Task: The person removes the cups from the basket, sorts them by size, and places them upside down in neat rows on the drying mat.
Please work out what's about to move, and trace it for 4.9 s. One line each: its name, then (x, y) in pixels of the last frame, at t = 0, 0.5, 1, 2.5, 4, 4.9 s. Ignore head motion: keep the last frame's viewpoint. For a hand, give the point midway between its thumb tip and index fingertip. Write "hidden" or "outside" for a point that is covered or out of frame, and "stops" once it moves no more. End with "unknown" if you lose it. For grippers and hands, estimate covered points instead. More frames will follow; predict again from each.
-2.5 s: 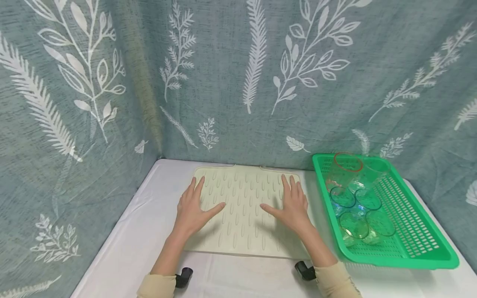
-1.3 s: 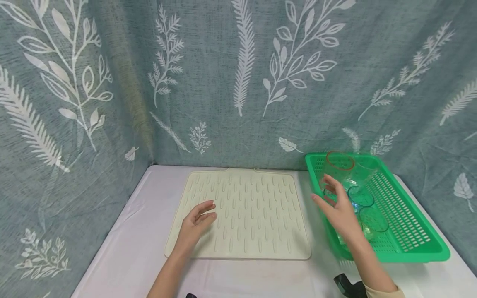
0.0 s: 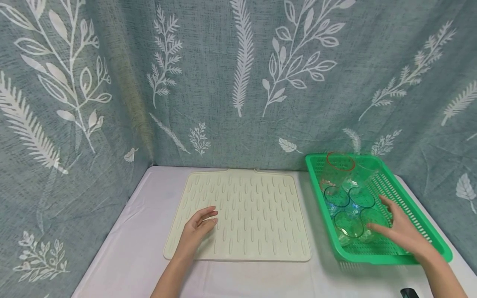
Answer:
pale green glass cup: (372, 225) (372, 225) (371, 226) (377, 218) (295, 201) (260, 215)
left hand: (208, 210) (208, 212) (208, 212) (207, 212) (210, 210) (222, 212)
right hand: (360, 205) (362, 216) (359, 222) (365, 214) (285, 199) (250, 212)

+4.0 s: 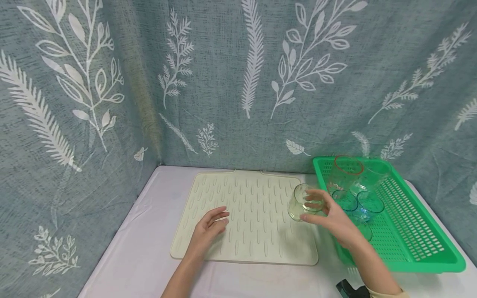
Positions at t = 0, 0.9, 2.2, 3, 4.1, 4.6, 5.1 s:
pale green glass cup: (305, 203) (268, 216) (255, 226) (249, 217) (241, 206) (237, 201) (230, 193)
left hand: (218, 211) (230, 212) (241, 218) (227, 210) (192, 206) (181, 211) (184, 215)
right hand: (292, 201) (257, 213) (244, 225) (246, 213) (240, 201) (234, 193) (222, 185)

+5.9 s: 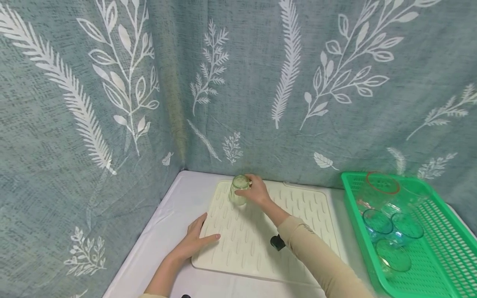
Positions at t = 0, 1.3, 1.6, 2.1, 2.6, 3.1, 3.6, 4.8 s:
right hand: (231, 182) (246, 186) (259, 191) (292, 204) (348, 209) (380, 222) (379, 240) (373, 249)

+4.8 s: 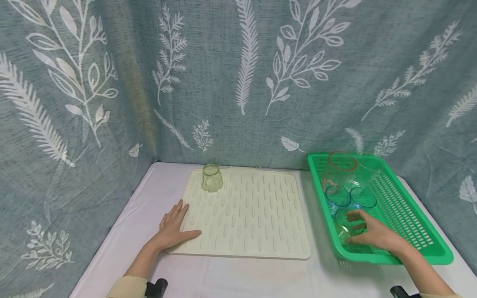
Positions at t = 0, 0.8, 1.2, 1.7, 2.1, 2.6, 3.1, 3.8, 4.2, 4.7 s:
pale green glass cup: (348, 227) (352, 206) (332, 202) (295, 206) (277, 213) (270, 216) (259, 218) (255, 220) (257, 218) (249, 208)
right hand: (332, 223) (341, 204) (322, 198) (286, 203) (265, 210) (259, 212) (251, 215) (242, 220) (242, 217) (246, 207)

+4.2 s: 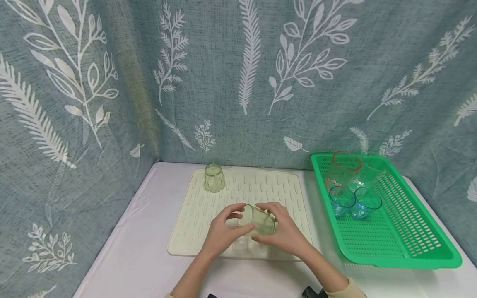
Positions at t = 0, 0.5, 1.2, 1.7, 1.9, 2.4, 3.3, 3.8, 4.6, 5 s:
pale green glass cup: (259, 220) (251, 209) (246, 206) (244, 200) (246, 195) (246, 188) (241, 180) stops
left hand: (240, 211) (228, 202) (222, 202) (206, 207) (194, 208) (187, 214) (186, 219) (185, 219) unknown
right hand: (244, 218) (248, 209) (244, 204) (242, 195) (242, 191) (242, 181) (234, 172) (230, 172) (230, 173) (237, 172)

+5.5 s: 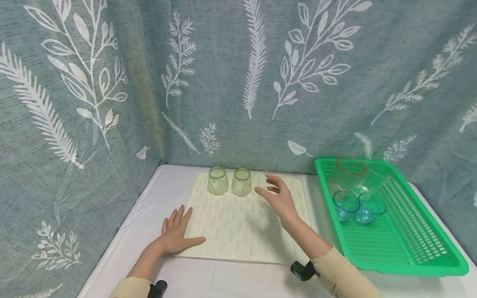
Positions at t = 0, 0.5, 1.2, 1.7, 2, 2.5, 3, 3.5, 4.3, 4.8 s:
blue glass cup: (370, 208) (370, 208) (370, 208) (370, 208) (370, 208) (369, 208) (370, 209) (369, 208) (382, 198) (367, 191)
right hand: (252, 180) (280, 185) (340, 187) (359, 193) (363, 199) (361, 204) (358, 205) (357, 205) (366, 196) (351, 188)

